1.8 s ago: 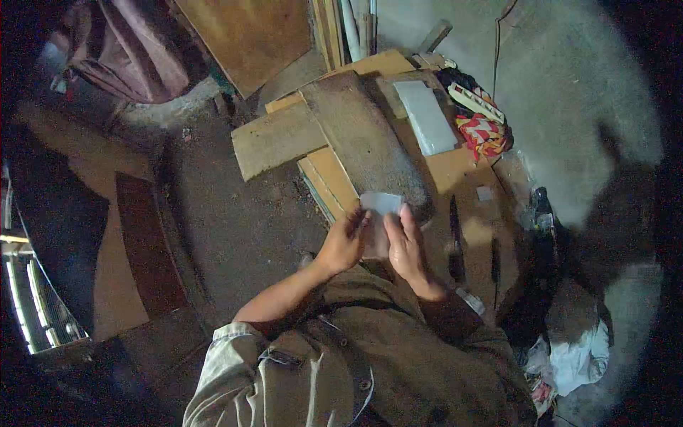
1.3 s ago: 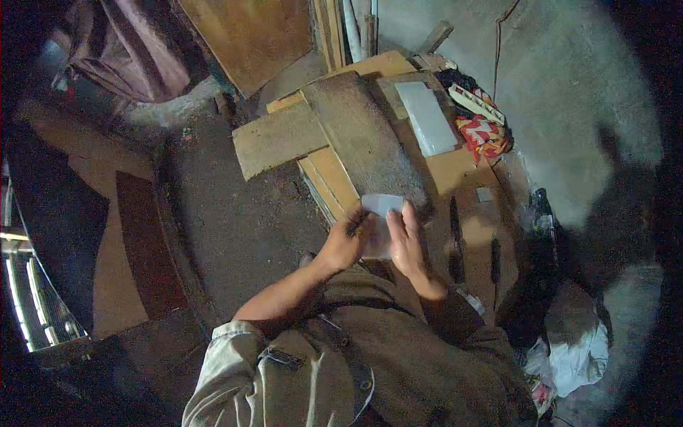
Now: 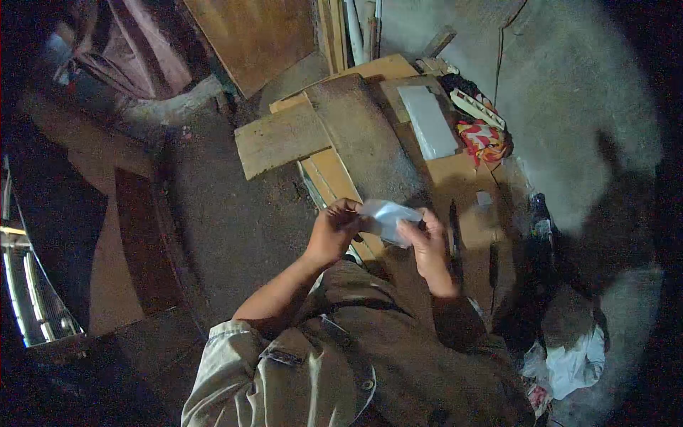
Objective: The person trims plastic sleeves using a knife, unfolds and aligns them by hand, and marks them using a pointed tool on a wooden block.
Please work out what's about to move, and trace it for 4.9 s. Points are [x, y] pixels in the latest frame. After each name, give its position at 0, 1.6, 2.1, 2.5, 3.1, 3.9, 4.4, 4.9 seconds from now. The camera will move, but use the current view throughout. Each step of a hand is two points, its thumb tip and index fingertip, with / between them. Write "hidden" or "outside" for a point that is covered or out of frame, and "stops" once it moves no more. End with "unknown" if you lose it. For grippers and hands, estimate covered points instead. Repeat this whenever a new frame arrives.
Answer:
stack of translucent plastic sleeves: [388, 222] [382, 220] [376, 240] [347, 246] [352, 292] [365, 251] [369, 238] [368, 233]
left hand: [364, 218]/[364, 212] [371, 227]/[371, 214] [372, 217]/[383, 219] [345, 232]/[372, 221] [354, 311]/[374, 290] [355, 257]/[365, 256] [357, 242]/[360, 236] [359, 245]/[356, 219]
right hand: [402, 223]/[406, 216] [388, 224]/[398, 205] [381, 235]/[384, 216] [397, 264]/[393, 250] [372, 285]/[354, 253] [383, 248]/[384, 240] [380, 232]/[381, 225] [375, 234]/[374, 219]

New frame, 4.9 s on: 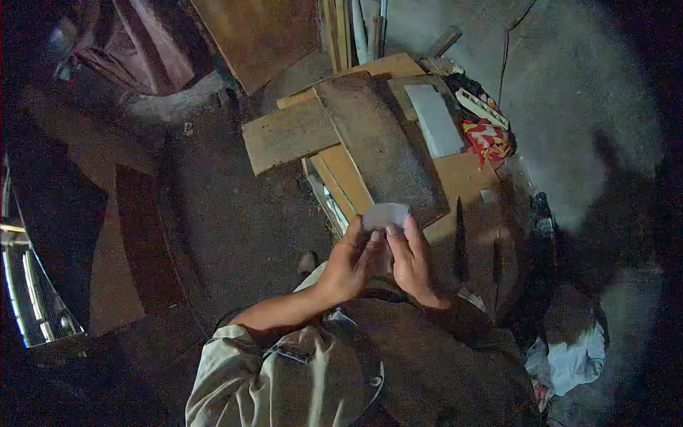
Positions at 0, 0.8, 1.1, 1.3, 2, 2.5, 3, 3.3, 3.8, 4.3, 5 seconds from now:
stack of translucent plastic sleeves: [384, 228] [366, 247] [371, 266] [375, 279] [376, 282] [381, 250] [382, 227] [382, 228] [384, 241] [371, 243] [375, 281]
left hand: [376, 240]/[372, 214] [361, 224]/[384, 221] [371, 260]/[390, 250] [378, 273]/[394, 265] [379, 284]/[392, 267] [374, 253]/[382, 256] [371, 234]/[372, 232] [371, 230]/[372, 228] [375, 230]/[379, 214] [369, 221]/[393, 216] [381, 280]/[399, 270]
right hand: [391, 230]/[389, 215] [382, 276]/[377, 270] [414, 252]/[410, 228] [394, 258]/[383, 232] [395, 264]/[387, 240] [392, 249]/[396, 238] [392, 235]/[392, 225] [387, 242]/[391, 225] [393, 242]/[388, 222] [383, 259]/[377, 251] [391, 263]/[379, 234]

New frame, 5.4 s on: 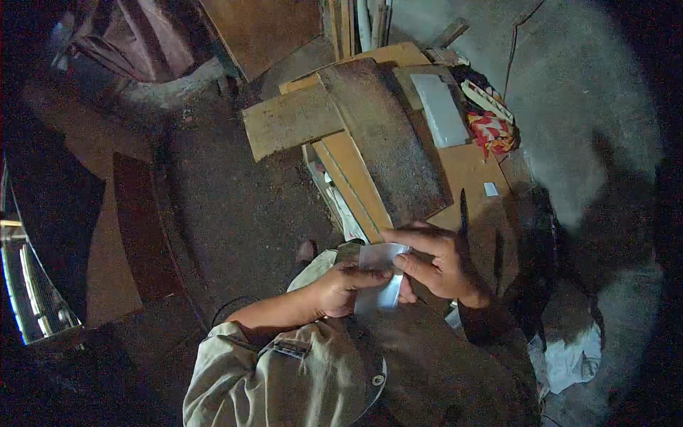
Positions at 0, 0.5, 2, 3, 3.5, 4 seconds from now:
stack of translucent plastic sleeves: [381, 276] [382, 279] [377, 261] [382, 286] [375, 257] [392, 221]
left hand: [387, 276]/[403, 269] [388, 278]/[404, 275] [383, 263]/[394, 243] [387, 288]/[411, 275] [374, 244]/[395, 235] [376, 211]/[384, 202]
right hand: [404, 255]/[390, 230] [400, 265]/[385, 238] [387, 272]/[390, 202] [396, 250]/[350, 240] [400, 238]/[390, 196] [411, 227]/[410, 216]

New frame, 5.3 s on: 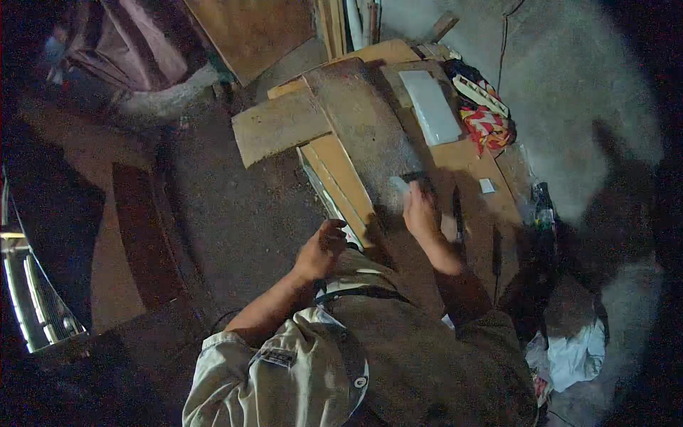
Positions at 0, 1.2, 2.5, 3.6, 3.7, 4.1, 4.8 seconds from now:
stack of translucent plastic sleeves: [406, 186] [361, 226] [354, 283] [359, 280] [361, 275] [386, 219] [387, 181]
left hand: [342, 241]/[342, 226] [361, 221]/[371, 212] [358, 277]/[377, 268] [366, 269]/[378, 267] [368, 265]/[379, 264] [383, 228]/[387, 227] [389, 220]/[385, 193]
right hand: [410, 193]/[413, 182] [370, 234]/[365, 217] [364, 269]/[352, 237] [369, 251]/[368, 248] [372, 246]/[370, 245] [394, 199]/[392, 196] [389, 160]/[391, 159]

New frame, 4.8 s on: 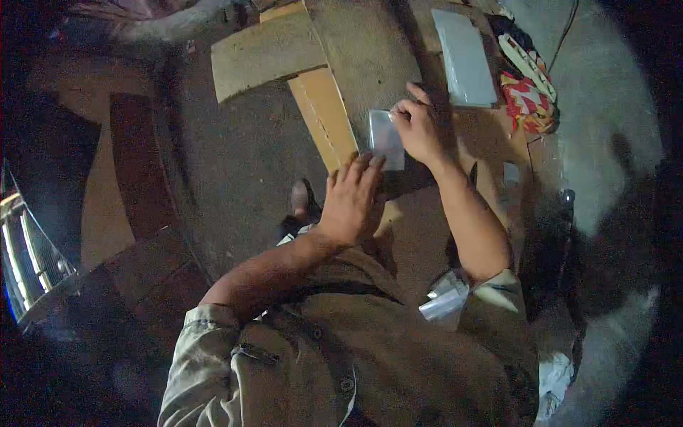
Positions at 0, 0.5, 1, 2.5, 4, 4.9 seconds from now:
left hand: [378, 191]/[379, 155] [393, 202]/[398, 160] [400, 205]/[400, 160] [397, 205]/[401, 159] [392, 197]/[394, 162] [387, 197]/[393, 164]
right hand: [395, 113]/[399, 112] [393, 112]/[396, 108] [397, 111]/[400, 106] [515, 232]/[525, 225] [395, 151]/[398, 129] [398, 151]/[397, 131]

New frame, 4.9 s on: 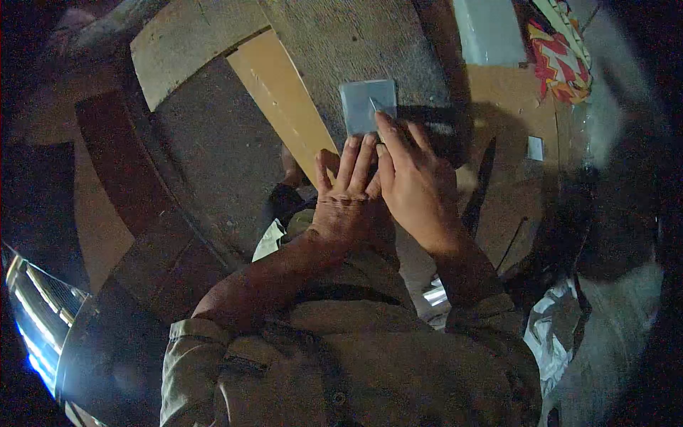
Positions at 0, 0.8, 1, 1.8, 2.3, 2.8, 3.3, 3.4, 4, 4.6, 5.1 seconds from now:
stack of translucent plastic sleeves: [369, 112] [369, 112] [369, 113] [370, 114] [368, 116] [366, 120] [364, 124] [364, 126] [351, 158] [327, 420] outside
pointed tool with pale wooden handle: [378, 109] [376, 109] [374, 110] [433, 176] [438, 157] [440, 154] [438, 170] [437, 177] [405, 247] hidden hidden
left hand: [377, 195]/[383, 153] [379, 194]/[385, 154] [379, 195]/[384, 153] [381, 201]/[387, 153] [382, 199]/[384, 152] [386, 203]/[384, 153] [378, 203]/[384, 161] [371, 207]/[377, 163] [358, 162]/[349, 138] [291, 398]/outside outside
right hand: [386, 148]/[385, 116] [386, 148]/[385, 116] [387, 148]/[385, 115] [394, 137]/[386, 115] [394, 122]/[387, 112] [394, 127]/[387, 118] [383, 127]/[381, 128] [379, 130]/[377, 117] [380, 203]/[377, 163] [335, 416]/[333, 423] outside

